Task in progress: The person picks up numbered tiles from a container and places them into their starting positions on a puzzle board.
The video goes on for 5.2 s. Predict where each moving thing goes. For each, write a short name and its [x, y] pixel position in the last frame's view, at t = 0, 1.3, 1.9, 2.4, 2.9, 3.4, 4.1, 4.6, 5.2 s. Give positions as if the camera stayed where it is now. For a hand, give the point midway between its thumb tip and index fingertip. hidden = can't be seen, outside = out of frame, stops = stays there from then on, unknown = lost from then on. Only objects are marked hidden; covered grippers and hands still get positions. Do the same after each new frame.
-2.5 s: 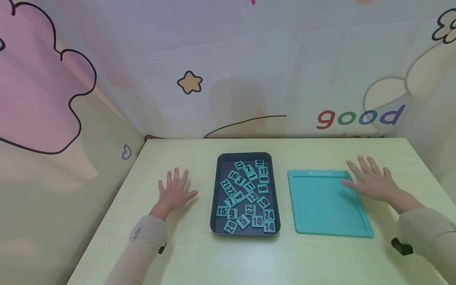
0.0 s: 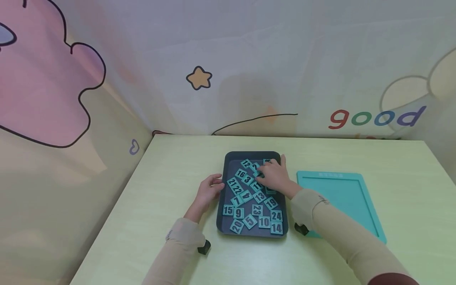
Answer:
teal number 1 tile: [258, 174] [274, 168] [304, 177] [309, 182] [309, 181] hidden hidden hidden hidden
right hand: [257, 172] [275, 165] [302, 174] [306, 180] [301, 176] [275, 163] [257, 163] [252, 164] [255, 170]

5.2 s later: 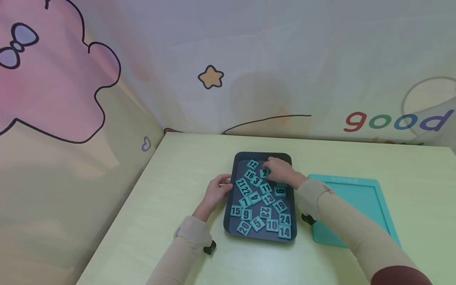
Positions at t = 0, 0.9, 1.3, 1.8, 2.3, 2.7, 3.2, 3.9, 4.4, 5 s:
teal number 2 tile: [264, 173] [302, 175] [327, 179] [334, 186] [331, 186] hidden hidden [332, 186] stops
right hand: [264, 171] [299, 174] [321, 178] [329, 182] [327, 184] [308, 173] [279, 169] [260, 175] [257, 177] [261, 176]

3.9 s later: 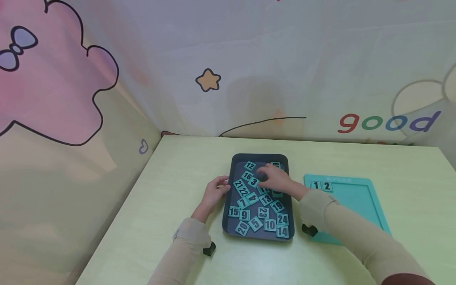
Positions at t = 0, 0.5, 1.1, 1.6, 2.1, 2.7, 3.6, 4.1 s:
teal number 3 tile: [254, 181] [255, 181] [257, 180] [274, 175] [298, 172] [333, 177] [340, 188] [338, 187]
right hand: [257, 176] [254, 177] [258, 177] [273, 172] [296, 171] [328, 176] [335, 185] [332, 183]

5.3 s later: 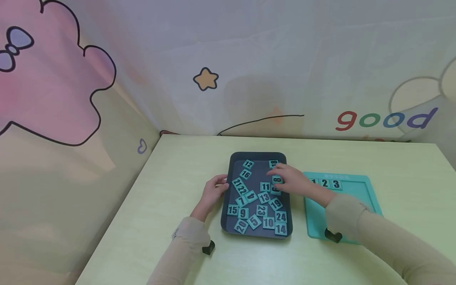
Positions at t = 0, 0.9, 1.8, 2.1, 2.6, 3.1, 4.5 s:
teal number 4 tile: [251, 196] [252, 198] [253, 208] [255, 208] [255, 206] [268, 192] [341, 175]
right hand: [270, 177] [253, 193] [254, 201] [254, 201] [256, 200] [269, 188] [338, 174]

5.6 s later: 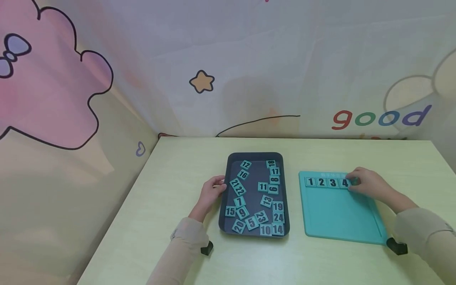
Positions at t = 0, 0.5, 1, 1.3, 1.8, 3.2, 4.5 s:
teal number 5 tile: [252, 222] [252, 222] [252, 222] [252, 222] [252, 222] [262, 207] [345, 183]
right hand: [340, 180] [328, 177] [291, 182] [274, 190] [257, 208] [262, 203] [339, 181]

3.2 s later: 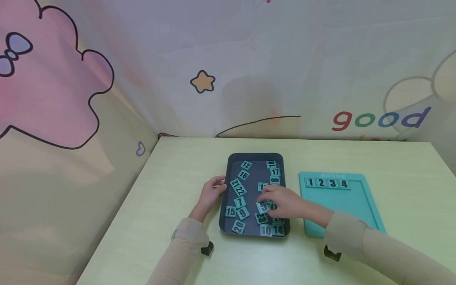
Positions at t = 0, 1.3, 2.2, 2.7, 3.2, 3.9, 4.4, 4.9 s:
teal number 5 tile: [262, 207] [345, 184] [357, 185] stops
right hand: [263, 203] [339, 182] [349, 183] [343, 178] [313, 172] [279, 180] [272, 183] [271, 186]

